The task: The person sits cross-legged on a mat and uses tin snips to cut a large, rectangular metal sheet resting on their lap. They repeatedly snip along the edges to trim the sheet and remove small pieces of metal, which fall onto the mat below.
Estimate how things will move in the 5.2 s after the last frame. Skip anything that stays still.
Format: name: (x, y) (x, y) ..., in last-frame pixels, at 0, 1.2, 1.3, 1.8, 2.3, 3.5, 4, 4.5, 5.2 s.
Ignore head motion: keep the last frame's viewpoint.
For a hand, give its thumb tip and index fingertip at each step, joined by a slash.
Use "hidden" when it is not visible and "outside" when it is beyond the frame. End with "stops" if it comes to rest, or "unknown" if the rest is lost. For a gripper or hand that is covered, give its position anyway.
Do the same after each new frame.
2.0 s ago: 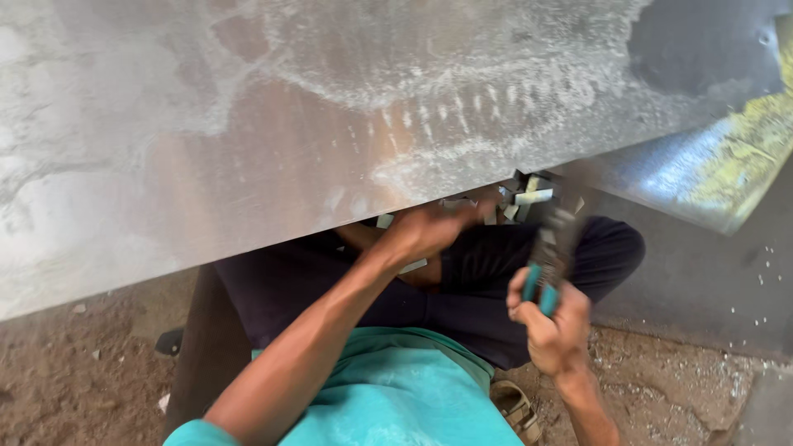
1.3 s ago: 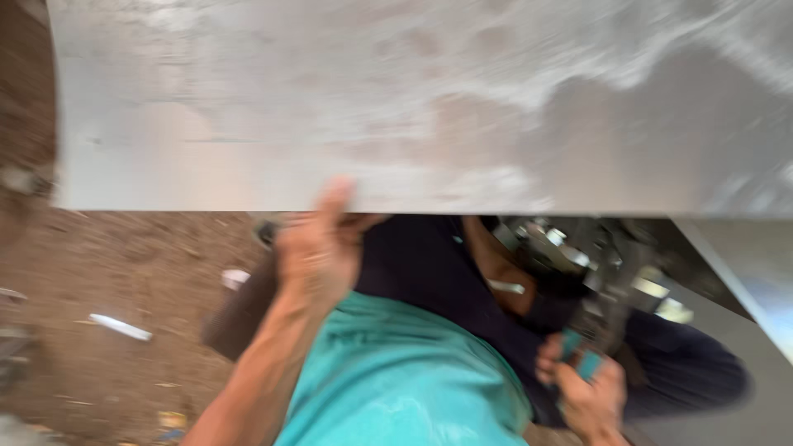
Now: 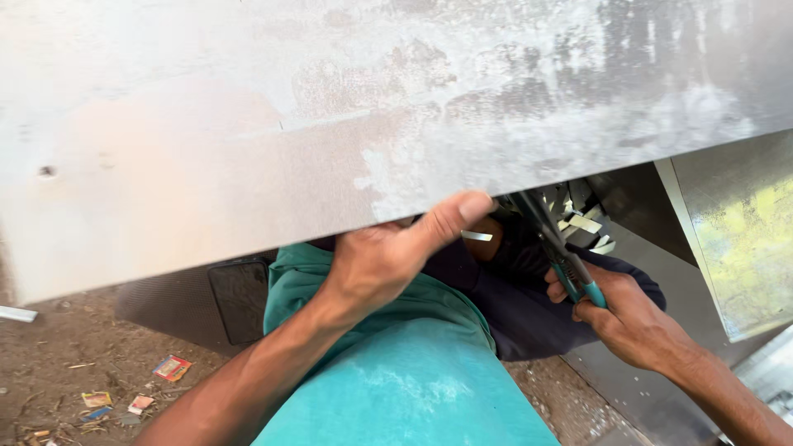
large weathered metal sheet with corner hole: (372, 111) (400, 102) (402, 104) (400, 94) (390, 102) (349, 2) (504, 10) (516, 25) (499, 28)
tin snips with teal handles: (554, 248) (552, 253) (555, 250) (604, 255) (584, 243) (523, 328) stops
small dark rectangular metal piece: hidden hidden hidden hidden (704, 277) hidden hidden hidden outside
left hand: (473, 216)/(465, 196) (436, 182)/(455, 177) (441, 182)/(457, 176) (558, 186)/(563, 182) (600, 207)/(614, 183) (327, 143)/(314, 126) (648, 163)/(615, 174) (653, 184)/(630, 149) (627, 180)/(608, 210)
right hand: (575, 310)/(552, 278) (590, 340)/(570, 306) (597, 332)/(580, 305) (599, 341)/(581, 295) (556, 323)/(545, 300) (664, 240)/(687, 224) (751, 230)/(776, 227) outside/(758, 148) outside

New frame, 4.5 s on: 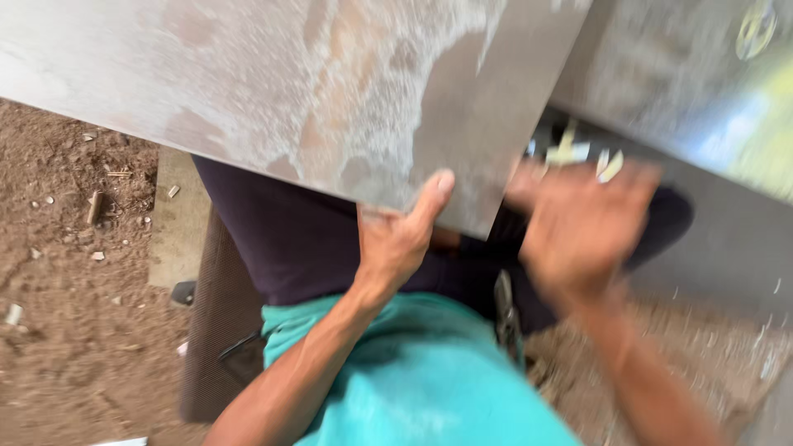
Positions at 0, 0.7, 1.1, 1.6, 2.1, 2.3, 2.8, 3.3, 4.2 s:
large weathered metal sheet with corner hole: (310, 87) (301, 94) (296, 94) (297, 103) (362, 71) (377, 73) (365, 78) (378, 99) (264, 178)
tin snips with teal handles: (508, 318) (508, 318) (508, 318) (508, 318) (526, 283) (582, 280) (540, 205) (543, 261) (439, 299)
small dark rectangular metal piece: hidden (578, 80) (543, 77) (550, 151) (554, 202) stops
left hand: (443, 175)/(415, 152) (441, 172)/(449, 201) (440, 172)/(443, 204) (431, 176)/(437, 192) (481, 125)/(485, 122) (521, 118)/(523, 118) (510, 130)/(517, 122) (530, 166)/(532, 155) (272, 284)/(279, 280)
right hand: (558, 84)/(536, 84) (564, 91)/(565, 61) (566, 77)/(543, 71) (538, 250)/(525, 234) (527, 329)/(532, 311) (552, 298)/(540, 286) (532, 283)/(510, 246) (517, 323)/(508, 310) (483, 388)/(451, 329)

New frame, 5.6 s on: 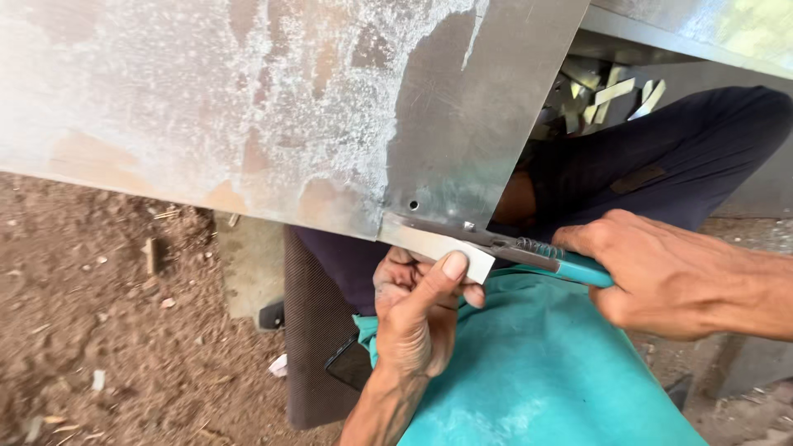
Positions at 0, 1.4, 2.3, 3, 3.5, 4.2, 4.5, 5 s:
large weathered metal sheet with corner hole: (285, 99) (109, 130) (337, 35) (393, 28) (366, 31) (295, 65) (275, 78) outside
tin snips with teal handles: (502, 245) (412, 189) (565, 161) (588, 144) (584, 151) (476, 170) (483, 172) (500, 256)
left hand: (456, 265)/(453, 248) (142, 245)/(155, 207) (517, 85)/(523, 76) (556, 61)/(561, 52) (555, 79)/(560, 76) (306, 132)/(311, 104) (297, 141)/(305, 124) (359, 144)/(356, 139)
right hand: (630, 297)/(611, 287) (489, 255)/(467, 223) (540, 259)/(514, 209) (547, 224)/(532, 209) (537, 213)/(531, 203) (502, 228)/(493, 207) (518, 229)/(527, 218) (543, 312)/(550, 290)

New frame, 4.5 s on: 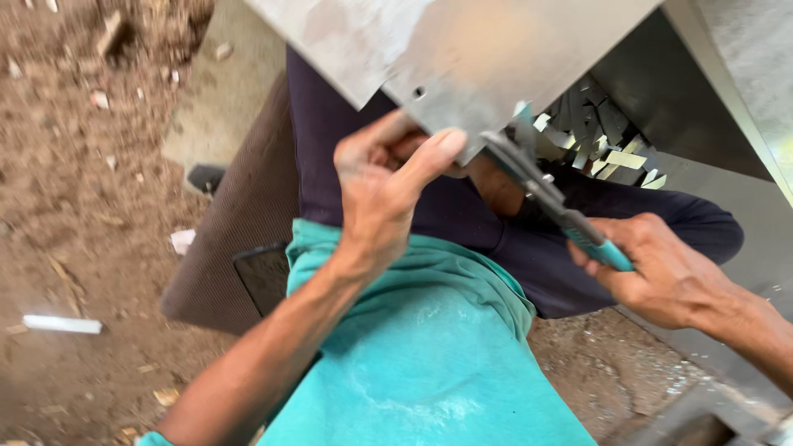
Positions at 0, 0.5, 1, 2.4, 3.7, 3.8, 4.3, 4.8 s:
large weathered metal sheet with corner hole: (458, 52) outside outside hidden hidden hidden hidden hidden
tin snips with teal handles: (551, 204) (532, 286) hidden hidden outside stops
large metal sheet with ring mark: (750, 74) (750, 74) (750, 74) (750, 74) (750, 74) outside outside outside
left hand: (456, 135)/(459, 115) (525, 163)/(516, 153) (532, 208)/(515, 154) outside outside outside (763, 195)/outside (777, 221)/outside
right hand: (585, 274)/(593, 265) (568, 350)/(573, 329) (778, 204)/(670, 163) (695, 297)/(687, 283) outside outside outside (640, 288)/(645, 283)

